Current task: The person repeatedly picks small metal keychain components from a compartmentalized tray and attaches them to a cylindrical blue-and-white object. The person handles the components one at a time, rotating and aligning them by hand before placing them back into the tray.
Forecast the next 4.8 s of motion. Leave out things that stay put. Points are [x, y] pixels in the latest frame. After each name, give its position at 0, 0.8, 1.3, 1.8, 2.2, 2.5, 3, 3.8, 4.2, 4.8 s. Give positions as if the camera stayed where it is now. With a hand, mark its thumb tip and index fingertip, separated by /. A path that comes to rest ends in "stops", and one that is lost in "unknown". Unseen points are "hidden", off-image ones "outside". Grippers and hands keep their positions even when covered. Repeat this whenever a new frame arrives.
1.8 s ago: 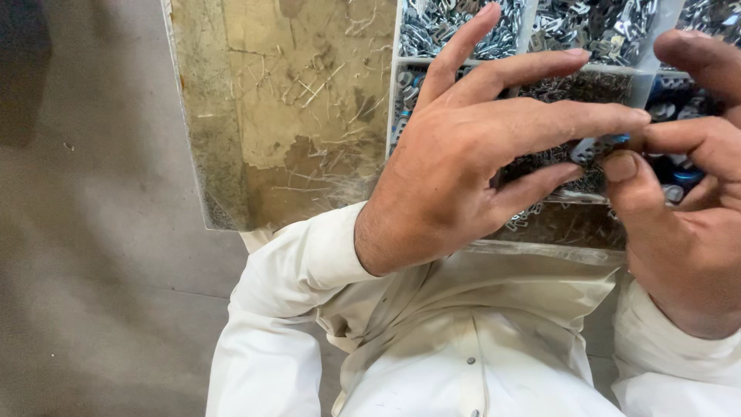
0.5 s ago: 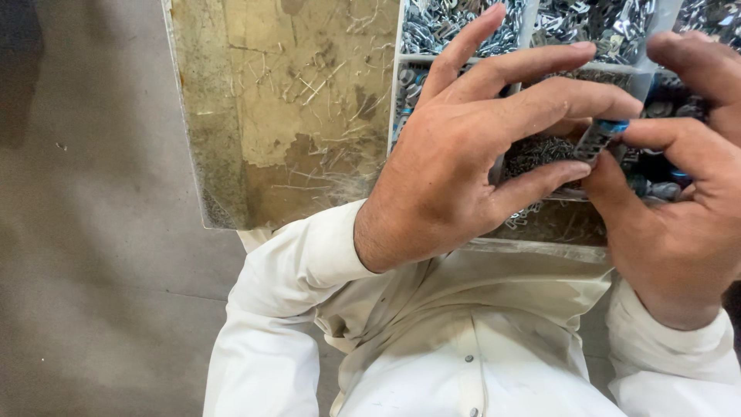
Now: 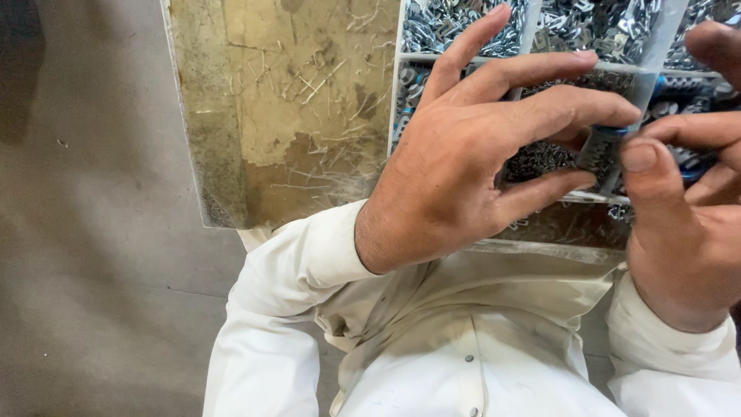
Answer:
gray lock cylinder with blue cap: [602, 149] [607, 137] [601, 146] [601, 147] [600, 146] [596, 122] [598, 147] [601, 150] [595, 139] [545, 359]
left hand: [579, 183]/[623, 118] [584, 176]/[633, 107] [582, 181]/[621, 112] [591, 184]/[625, 112] [585, 184]/[617, 115] [583, 160]/[627, 89] [571, 181]/[622, 119] [574, 175]/[629, 125] [578, 170]/[629, 104] [538, 382]/[551, 341]
right hand: [632, 163]/[644, 154] [614, 160]/[632, 167] [619, 170]/[632, 171] [614, 167]/[632, 163] [607, 169]/[625, 164] [578, 163]/[613, 144] [626, 167]/[635, 164] [612, 178]/[625, 177] [633, 163]/[637, 152] outside

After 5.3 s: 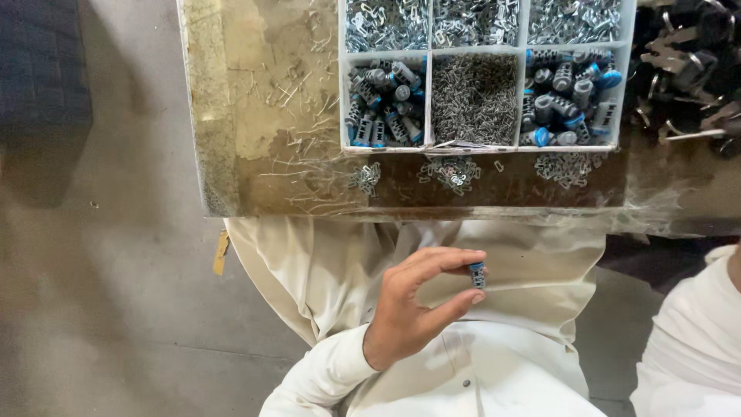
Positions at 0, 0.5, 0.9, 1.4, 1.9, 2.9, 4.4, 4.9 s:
gray lock cylinder with blue cap: [477, 275] [473, 267] [462, 254] [466, 252] [464, 243] [463, 246] [451, 246] [373, 241]
left hand: [477, 300]/[478, 255] [475, 291]/[475, 247] [465, 278]/[460, 235] [467, 273]/[464, 233] [469, 265]/[461, 222] [463, 270]/[460, 225] [451, 271]/[446, 225] [383, 260]/[366, 222]
right hand: [642, 76]/[659, 71] [561, 132]/[572, 109] [579, 201]/[581, 182] [514, 208]/[514, 187] [487, 249]/[489, 236] [502, 210]/[501, 188] [474, 252]/[469, 236] [400, 218]/[380, 195]

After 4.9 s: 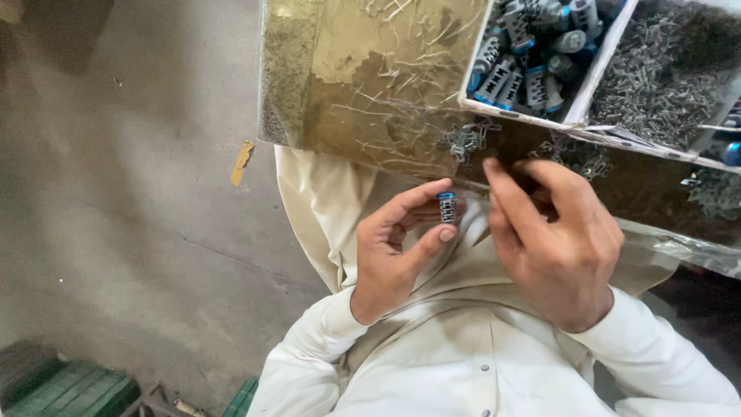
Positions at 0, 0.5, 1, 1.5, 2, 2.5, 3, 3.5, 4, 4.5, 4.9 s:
gray lock cylinder with blue cap: [447, 207] [461, 204] [520, 231] [533, 236] [533, 235] [547, 239] [546, 238] [543, 243] [541, 240] [464, 209] [462, 210]
left hand: [453, 233]/[444, 183] [465, 228]/[459, 179] [515, 257]/[519, 203] [526, 262]/[540, 206] [532, 264]/[537, 211] [543, 268]/[550, 215] [541, 266]/[550, 211] [533, 268]/[549, 214] [529, 269]/[545, 214] [466, 234]/[463, 183] [465, 234]/[462, 183]
right hand: [497, 191]/[488, 157] [510, 205]/[512, 188] [537, 238]/[551, 221] [543, 247]/[556, 233] [662, 220]/[681, 198] [630, 217]/[648, 195] [566, 257]/[581, 239] [548, 255]/[567, 241] [550, 249]/[566, 237] [509, 184]/[509, 147] [510, 188]/[509, 147]

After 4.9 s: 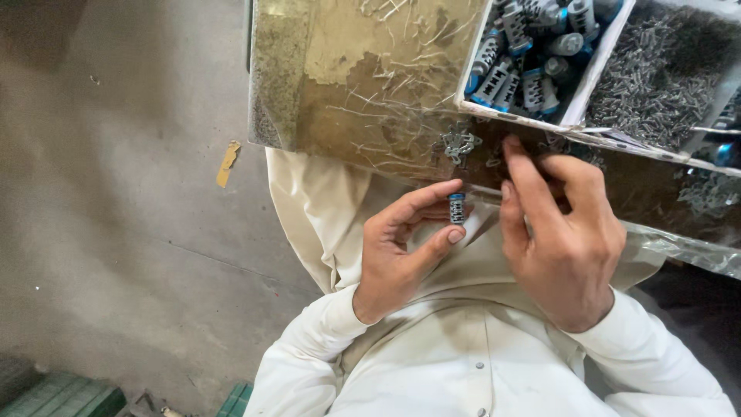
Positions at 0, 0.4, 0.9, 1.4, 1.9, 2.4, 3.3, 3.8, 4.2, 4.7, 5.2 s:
gray lock cylinder with blue cap: [456, 208] [469, 212] [499, 224] [467, 210] [502, 227] [517, 230] [519, 250] [516, 248] [477, 284] hidden hidden
black-headed keys on a ring: [725, 132] [725, 132] [725, 132] [725, 132] [725, 132] [725, 132] outside [582, 258] [513, 284] hidden hidden
left hand: [460, 233]/[456, 182] [472, 238]/[467, 186] [492, 251]/[499, 198] [469, 234]/[463, 182] [499, 255]/[501, 200] [512, 257]/[520, 200] [509, 264]/[517, 235] [507, 262]/[513, 234] [485, 255]/[472, 199] [495, 237]/[508, 212] [499, 231]/[501, 198]
right hand: [504, 186]/[504, 146] [507, 213]/[509, 196] [509, 235]/[519, 223] [495, 199]/[505, 169] [518, 237]/[530, 225] [532, 243]/[539, 225] outside [594, 244]/[590, 223] [499, 285]/[495, 256] [606, 127]/[629, 86] [520, 240]/[545, 220]

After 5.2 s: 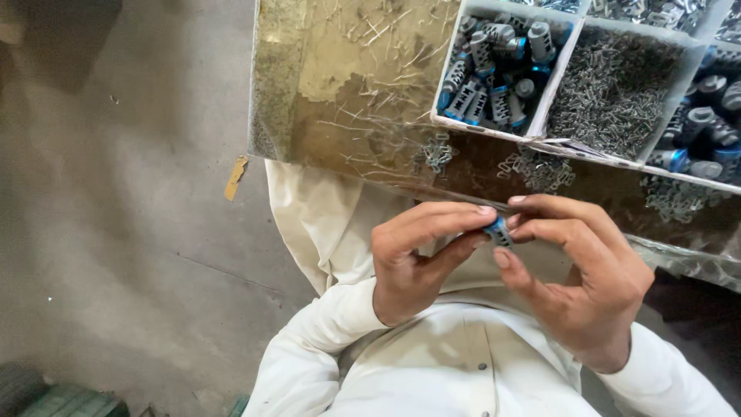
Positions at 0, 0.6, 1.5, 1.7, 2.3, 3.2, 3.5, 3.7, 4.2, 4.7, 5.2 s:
gray lock cylinder with blue cap: [498, 231] [539, 210] [638, 26] [641, 28] [642, 32] [646, 24] [644, 22] [645, 20] [646, 24] [647, 28] [653, 22]
left hand: [484, 241]/[483, 211] [538, 233]/[555, 180] [608, 64]/outside [610, 69]/outside [616, 67]/outside [621, 65]/outside [621, 62]/outside [623, 61]/outside [620, 65]/outside [619, 69]/outside [625, 68]/outside
right hand: [501, 250]/[525, 231] [532, 231]/[541, 196] [645, 67]/[663, 54] [652, 46]/[668, 48] [645, 57]/[665, 56] [631, 92]/[651, 67] [624, 92]/[652, 65] [639, 79]/[659, 63] [643, 79]/[662, 71] [643, 74]/[671, 80] [658, 105]/[675, 96]

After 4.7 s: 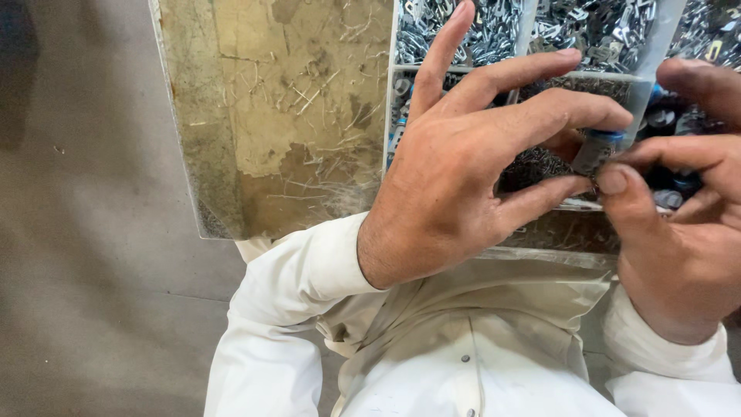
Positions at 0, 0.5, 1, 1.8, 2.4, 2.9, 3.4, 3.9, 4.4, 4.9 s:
gray lock cylinder with blue cap: [597, 152] [604, 147] [601, 164] [600, 153] [599, 167] [606, 168] [606, 160] [596, 139] [592, 147] [601, 154]
left hand: [572, 181]/[614, 116] [578, 185]/[615, 116] [579, 188]/[619, 133] [578, 185]/[616, 122] [576, 191]/[621, 139] [579, 188]/[637, 140] [581, 189]/[628, 136] [580, 176]/[617, 109] [570, 181]/[619, 118] [573, 190]/[623, 124]
right hand: [599, 175]/[630, 172] [621, 176]/[638, 164] [631, 172]/[643, 169] [613, 172]/[635, 170] [613, 174]/[627, 182] [619, 180]/[638, 176] [616, 173]/[633, 170] [576, 186]/[612, 161] [568, 174]/[600, 153] [596, 174]/[624, 170]

